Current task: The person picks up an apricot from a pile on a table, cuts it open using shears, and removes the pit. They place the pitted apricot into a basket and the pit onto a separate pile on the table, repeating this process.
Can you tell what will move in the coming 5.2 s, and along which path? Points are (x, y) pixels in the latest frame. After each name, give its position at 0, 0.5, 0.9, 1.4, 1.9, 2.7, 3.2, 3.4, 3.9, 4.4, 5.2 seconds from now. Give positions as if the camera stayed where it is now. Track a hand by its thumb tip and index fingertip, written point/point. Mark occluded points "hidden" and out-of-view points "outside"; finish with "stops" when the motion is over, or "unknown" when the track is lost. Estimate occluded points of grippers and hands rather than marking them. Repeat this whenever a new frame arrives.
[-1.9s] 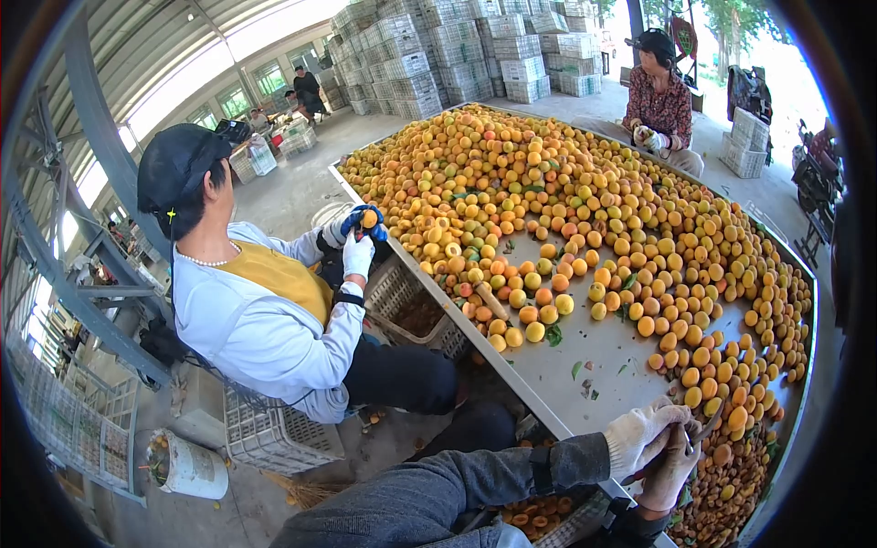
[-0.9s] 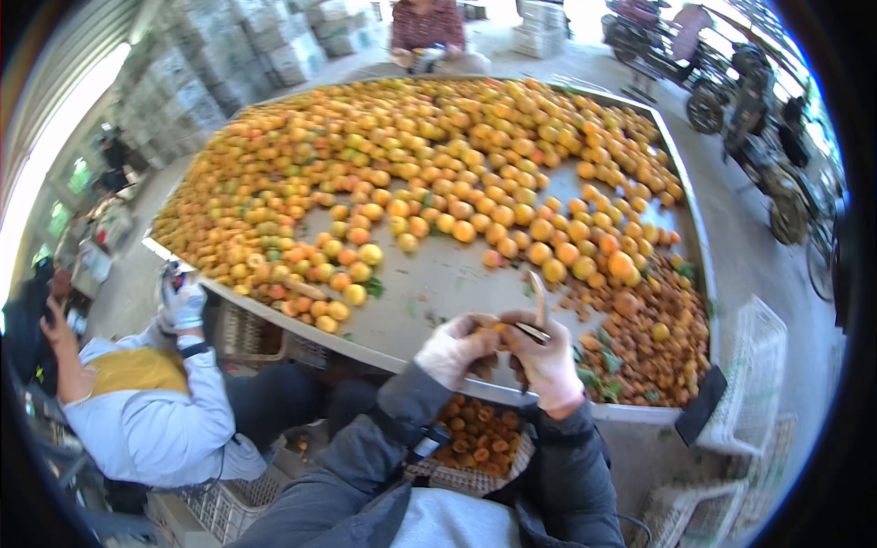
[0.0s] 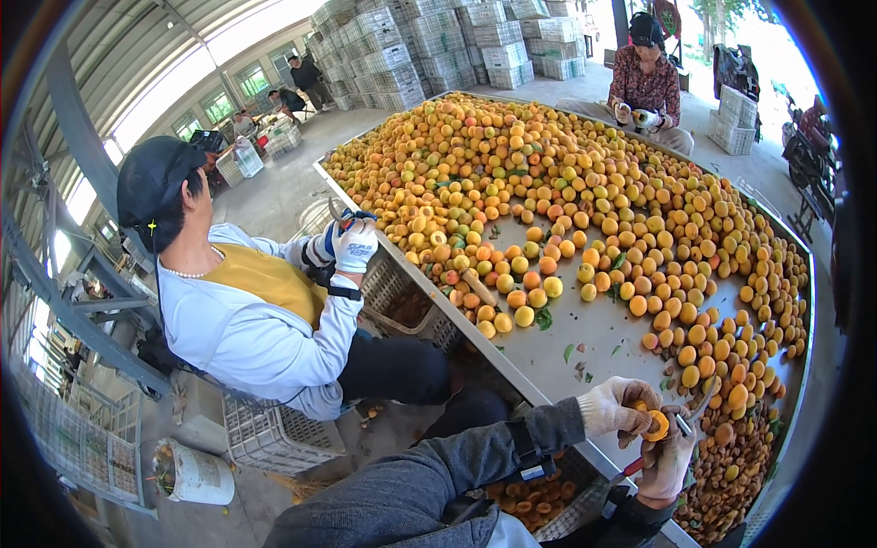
red-handled cutting tool with curved blade: (681, 427) (678, 425) (660, 425) (669, 417) (680, 413) (663, 417) (668, 425) (708, 427) (688, 438) (664, 420) (644, 428)
apricot: (652, 423) (651, 415) (644, 406) (654, 402) (657, 402) (650, 403) (641, 418) (605, 440) hidden hidden hidden
apricot: (650, 341) (650, 341) (650, 341) (650, 341) (650, 341) (650, 341) (650, 341) (650, 341) (645, 339) (662, 389) (659, 389)
left hand: (647, 424)/(657, 412) (654, 400)/(660, 391) (640, 385)/(644, 388) (654, 391)/(655, 382) (614, 353)/(617, 345) (647, 403)/(644, 391) (656, 395)/(659, 404) (611, 460)/(620, 454) (647, 348)/(644, 335) (658, 391)/(668, 374) (647, 387)/(664, 372)
right hand: (670, 409)/(664, 410) (665, 407)/(668, 401) (640, 414)/(641, 406) (656, 398)/(654, 398) (668, 397)/(666, 394) (651, 406)/(659, 403) (654, 413)/(663, 395) (704, 405)/(697, 399) (690, 418)/(684, 405) (658, 411)/(664, 410) (633, 428)/(636, 412)

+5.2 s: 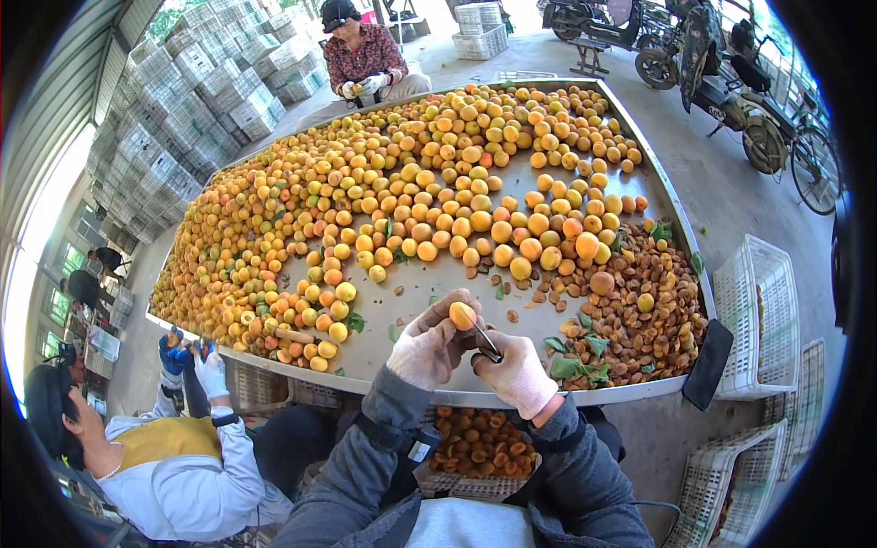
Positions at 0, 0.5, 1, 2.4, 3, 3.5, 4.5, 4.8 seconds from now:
red-handled cutting tool with curved blade: (491, 349) (491, 351) (491, 344) (573, 319) (562, 299) (495, 315) (503, 329) (547, 302)
apricot: (462, 315) (474, 325) (478, 326) (480, 347) (493, 360) (461, 322) (470, 331) (478, 371)
left hand: (447, 322)/(462, 296) (479, 338)/(477, 306) (480, 339)/(477, 300) (470, 347)/(481, 327) (487, 361)/(502, 345) (467, 335)/(463, 301) (457, 323)/(475, 319) (487, 380)/(470, 362)
right hand: (478, 358)/(472, 343) (476, 354)/(474, 346) (466, 359)/(462, 360) (562, 293)/(558, 277) (546, 279)/(533, 267) (472, 304)/(479, 302) (490, 332)/(487, 321) (522, 296)/(521, 296)

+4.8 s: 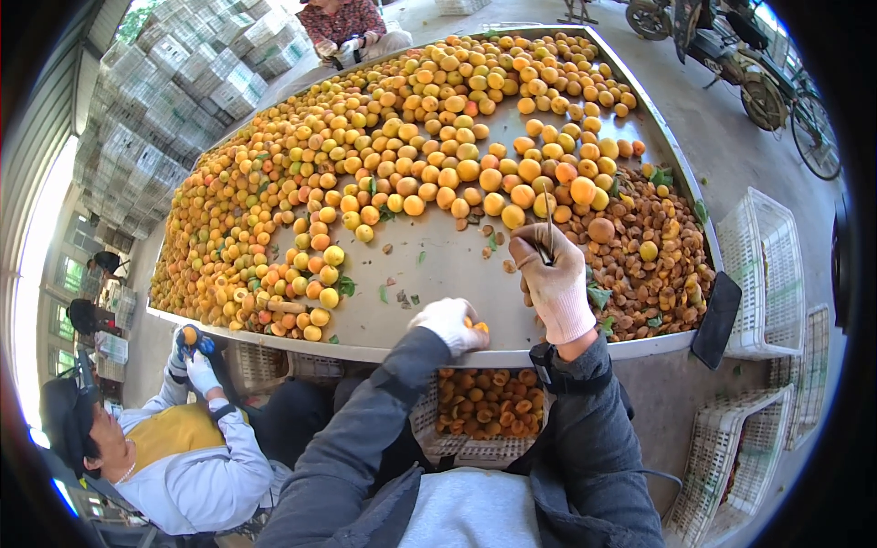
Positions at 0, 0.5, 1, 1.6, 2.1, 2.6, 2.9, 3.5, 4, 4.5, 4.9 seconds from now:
red-handled cutting tool with curved blade: (545, 252) (570, 261) (557, 279) (509, 280) (500, 297) (482, 315) (474, 306) (491, 291) (536, 264) (536, 281) (530, 292)
apricot: (414, 205) (414, 205) (421, 202) (475, 278) (423, 278) (436, 287) (445, 292) (449, 301) (434, 302) (467, 329) (468, 319)
left hand: (487, 338)/(469, 320) (492, 392)/(494, 349) (431, 211)/(416, 195) (472, 260)/(489, 259) (428, 287)/(442, 262) (449, 298)/(450, 270) (475, 303)/(462, 267) (465, 311)/(458, 270) (413, 277)/(451, 271) (460, 294)/(485, 300) (475, 286)/(490, 283)
right hand: (518, 247)/(517, 247) (536, 249)/(532, 246) (538, 261)/(527, 251) (483, 291)/(491, 251) (475, 303)/(475, 288) (470, 318)/(466, 312) (455, 317)/(458, 319) (460, 302)/(469, 283) (509, 259)/(499, 244) (515, 259)/(509, 238) (510, 260)/(506, 241)

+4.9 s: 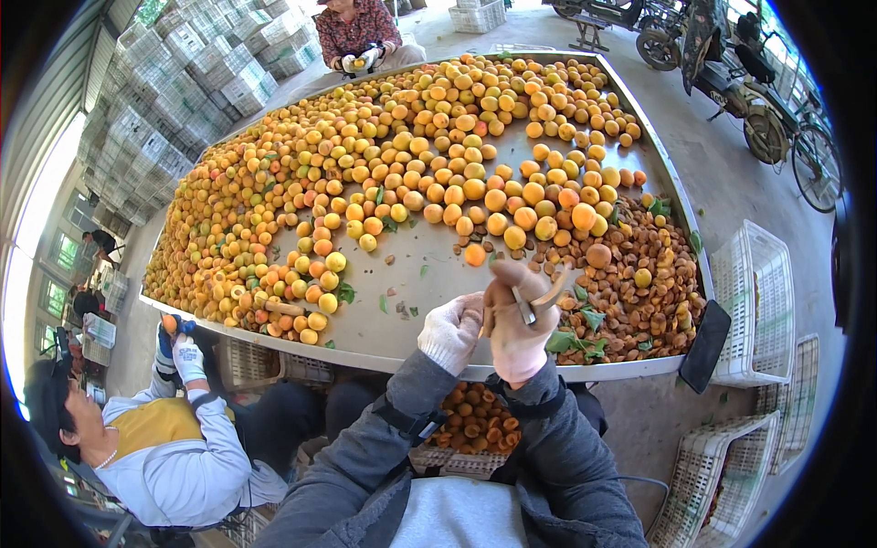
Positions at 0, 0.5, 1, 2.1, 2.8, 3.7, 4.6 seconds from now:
red-handled cutting tool with curved blade: (526, 308) (537, 282) (464, 300) (573, 275) (592, 307) (500, 314) (527, 294)
apricot: (465, 331) (464, 320) (453, 288) (469, 266) hidden hidden hidden
apricot: (514, 237) (514, 237) (514, 237) (514, 237) (515, 235) (488, 273) (509, 291)
left hand: (472, 300)/(487, 299) (460, 287)/(490, 292) (451, 283)/(452, 266) (479, 275)/(461, 258) (524, 243)/(504, 229) (476, 282)/(493, 260) (511, 305)/(509, 257)
right hand: (509, 277)/(507, 259) (545, 250)/(544, 233) (459, 311)/(464, 291) (551, 262)/(551, 256) (591, 275)/(572, 262) (491, 319)/(491, 309) (507, 308)/(503, 304)

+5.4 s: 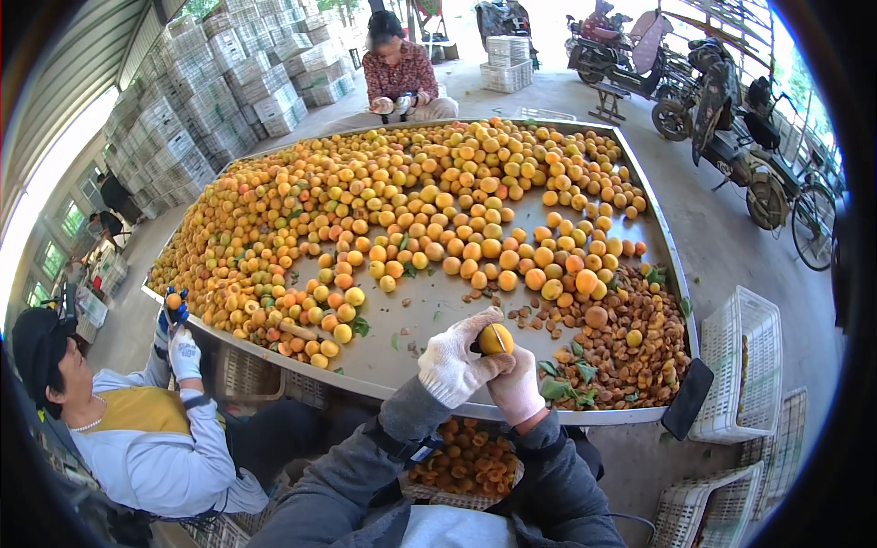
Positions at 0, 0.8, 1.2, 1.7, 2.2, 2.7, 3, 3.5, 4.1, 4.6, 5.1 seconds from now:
red-handled cutting tool with curved blade: (504, 356) (522, 346) (544, 342) (537, 339) (548, 366) (530, 349) (543, 339) (548, 340) (483, 344) (478, 350) (569, 325)
apricot: (495, 340) (499, 342) (475, 353) (478, 369) (497, 376) (497, 372) (497, 369) (501, 359) (478, 339) (473, 334) hidden
left hand: (512, 365)/(495, 318) (488, 352)/(498, 317) (460, 346)/(482, 332) (461, 346)/(489, 358) (478, 360)/(500, 366) (496, 357)/(503, 357) (479, 343)/(504, 353) (486, 337)/(510, 343) (460, 332)/(470, 323) (457, 333)/(463, 322) (479, 372)/(484, 353)
right hand: (485, 358)/(478, 348) (498, 343)/(504, 327) (528, 335)/(512, 337) (513, 335)/(505, 324) (522, 342)/(516, 332) (508, 334)/(501, 321) (545, 310)/(544, 298) (556, 312)/(554, 298) (474, 351)/(483, 330) (478, 355)/(475, 345) (548, 316)/(541, 314)

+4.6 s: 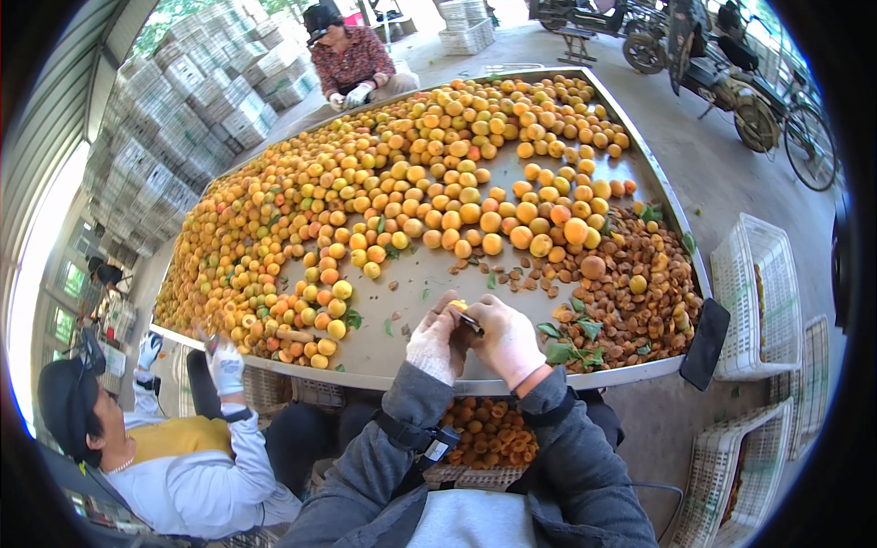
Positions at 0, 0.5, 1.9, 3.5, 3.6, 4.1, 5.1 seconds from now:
red-handled cutting tool with curved blade: (470, 323) (561, 284) (489, 323) (534, 314) (532, 346) (575, 298) (487, 300)
apricot: (462, 248) (462, 248) (468, 291) (454, 314) (464, 314) (490, 329) (472, 289)
left hand: (447, 309)/(453, 296) (470, 347)/(476, 325) (454, 287)/(474, 277) (451, 320)/(468, 298) (442, 304)/(463, 293) (476, 319)/(494, 311) (457, 288)/(468, 278)
right hand: (471, 329)/(467, 318) (536, 277)/(529, 276) (482, 333)/(478, 323) (503, 326)/(491, 323) (501, 357)/(487, 354) (565, 272)/(563, 256) (483, 305)/(488, 293)

